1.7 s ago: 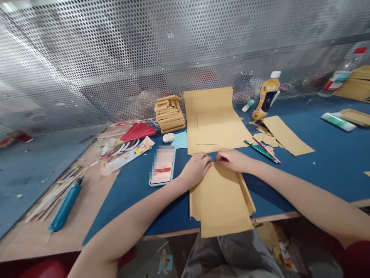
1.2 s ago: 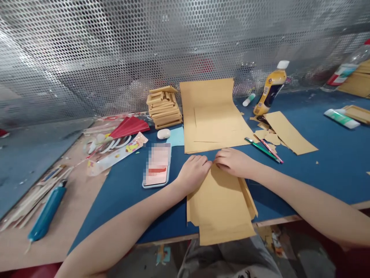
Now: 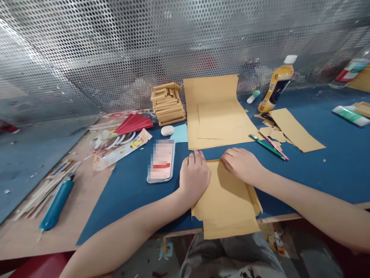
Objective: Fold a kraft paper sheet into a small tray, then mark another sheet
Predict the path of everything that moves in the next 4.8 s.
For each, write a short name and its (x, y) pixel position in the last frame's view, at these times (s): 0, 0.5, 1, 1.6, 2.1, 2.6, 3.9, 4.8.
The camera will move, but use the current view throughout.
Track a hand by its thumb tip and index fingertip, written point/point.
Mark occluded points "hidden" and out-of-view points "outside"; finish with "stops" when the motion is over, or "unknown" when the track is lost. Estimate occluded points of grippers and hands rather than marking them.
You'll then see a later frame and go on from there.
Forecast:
left hand: (206, 166)/(202, 154) (209, 162)/(210, 161) (215, 171)/(216, 165) (213, 173)/(204, 163) (213, 170)/(207, 161) (208, 166)/(210, 163) (217, 181)/(202, 168) (207, 165)/(211, 164)
right hand: (225, 160)/(226, 163) (221, 162)/(220, 163) (220, 168)/(221, 168) (232, 169)/(233, 171) (221, 166)/(224, 167) (222, 164)/(220, 164) (236, 175)/(238, 178) (224, 165)/(222, 165)

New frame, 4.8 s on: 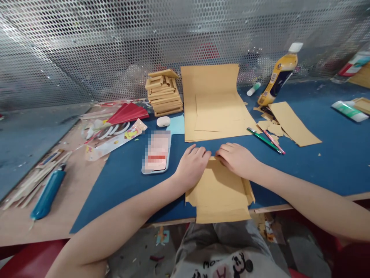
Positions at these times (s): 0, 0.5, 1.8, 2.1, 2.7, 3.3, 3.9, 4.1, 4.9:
notched kraft paper sheet with folded edges: (220, 188) (222, 192) (218, 184) (217, 184) (215, 158) (220, 162) (219, 164) (219, 164) (233, 180)
left hand: (204, 157)/(208, 156) (210, 165)/(211, 162) (201, 156)/(209, 151) (210, 156)/(214, 153) (195, 134)/(196, 137) (202, 142)/(202, 138) (203, 142)/(205, 137) (203, 143)/(205, 137) (212, 158)/(217, 145)
right hand: (220, 157)/(219, 158) (220, 167)/(219, 165) (217, 152)/(215, 155) (216, 153)/(215, 155) (229, 130)/(224, 134) (226, 138)/(222, 140) (222, 146)/(224, 139) (222, 143)/(223, 140) (223, 152)/(219, 152)

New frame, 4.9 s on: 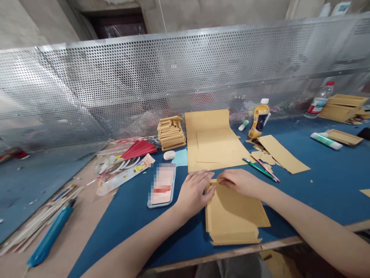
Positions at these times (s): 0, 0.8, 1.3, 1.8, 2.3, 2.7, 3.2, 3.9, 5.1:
notched kraft paper sheet with folded edges: (234, 210) (233, 218) (234, 224) (230, 234) (216, 168) (211, 164) (212, 166) (213, 167) (219, 198)
left hand: (213, 188)/(216, 175) (217, 190)/(217, 187) (218, 197)/(219, 193) (218, 202)/(219, 204) (201, 168)/(201, 169) (197, 167)/(196, 167) (201, 169)/(199, 168) (203, 170)/(200, 169) (207, 202)/(205, 202)
right hand: (223, 181)/(219, 182) (226, 186)/(227, 185) (226, 192)/(223, 189) (221, 193)/(217, 190) (237, 148)/(234, 151) (231, 157)/(225, 159) (228, 160)/(227, 164) (225, 166)/(231, 168) (229, 187)/(227, 177)

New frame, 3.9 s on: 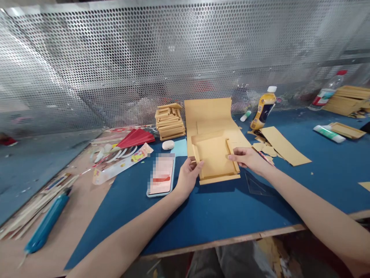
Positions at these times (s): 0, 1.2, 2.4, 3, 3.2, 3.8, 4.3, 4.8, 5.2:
notched kraft paper sheet with folded edges: (215, 158) (220, 188) (218, 191) stops
left hand: (204, 161)/(201, 160) (208, 192)/(205, 192) (214, 202)/(230, 197) (227, 206)/(234, 193) (228, 211)/(235, 195) (229, 215)/(241, 199) (231, 217)/(241, 197) (231, 218)/(238, 195) (229, 212)/(226, 198)
right hand: (228, 157)/(233, 159) (230, 178)/(228, 168) (228, 179)/(228, 168) (232, 181)/(228, 171) (232, 180)/(228, 171) (231, 180)/(223, 162) stops

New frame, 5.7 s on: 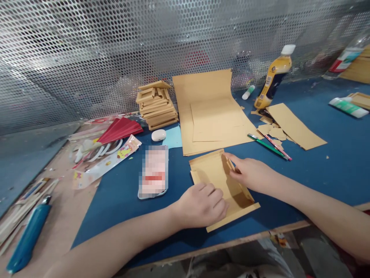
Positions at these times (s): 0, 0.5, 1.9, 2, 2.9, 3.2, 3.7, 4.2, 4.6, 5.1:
left hand: (227, 202)/(216, 205) (196, 200)/(206, 194) (197, 192)/(205, 195) (199, 191)/(206, 195) (210, 188)/(205, 193) (208, 186)/(208, 191) (223, 194)/(230, 188) (229, 203)/(240, 196) (220, 208)/(239, 199) (220, 207)/(237, 201)
right hand: (233, 171)/(224, 154) (232, 171)/(224, 154) (233, 173)/(224, 157) (234, 173)/(224, 157) (233, 173)/(230, 172) (232, 173)/(231, 172) (231, 174)/(230, 170) (230, 174)/(233, 172) (227, 171)/(232, 172) (210, 154)/(208, 156)

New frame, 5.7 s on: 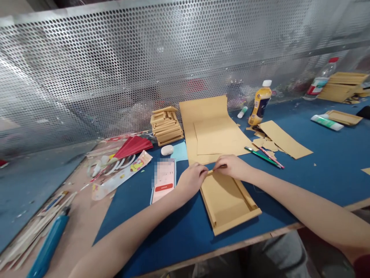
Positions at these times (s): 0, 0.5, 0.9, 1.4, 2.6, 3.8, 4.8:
left hand: (205, 170)/(208, 172) (205, 175)/(210, 172) (203, 178)/(210, 174) (210, 176)/(211, 178) (202, 213)/(210, 207) (207, 211)/(210, 208) (211, 224)/(214, 206)
right hand: (217, 170)/(213, 172) (220, 171)/(214, 173) (220, 172)/(216, 174) (222, 174)/(217, 175) (215, 176)/(210, 177) (215, 177)/(201, 182) (216, 177)/(202, 182)

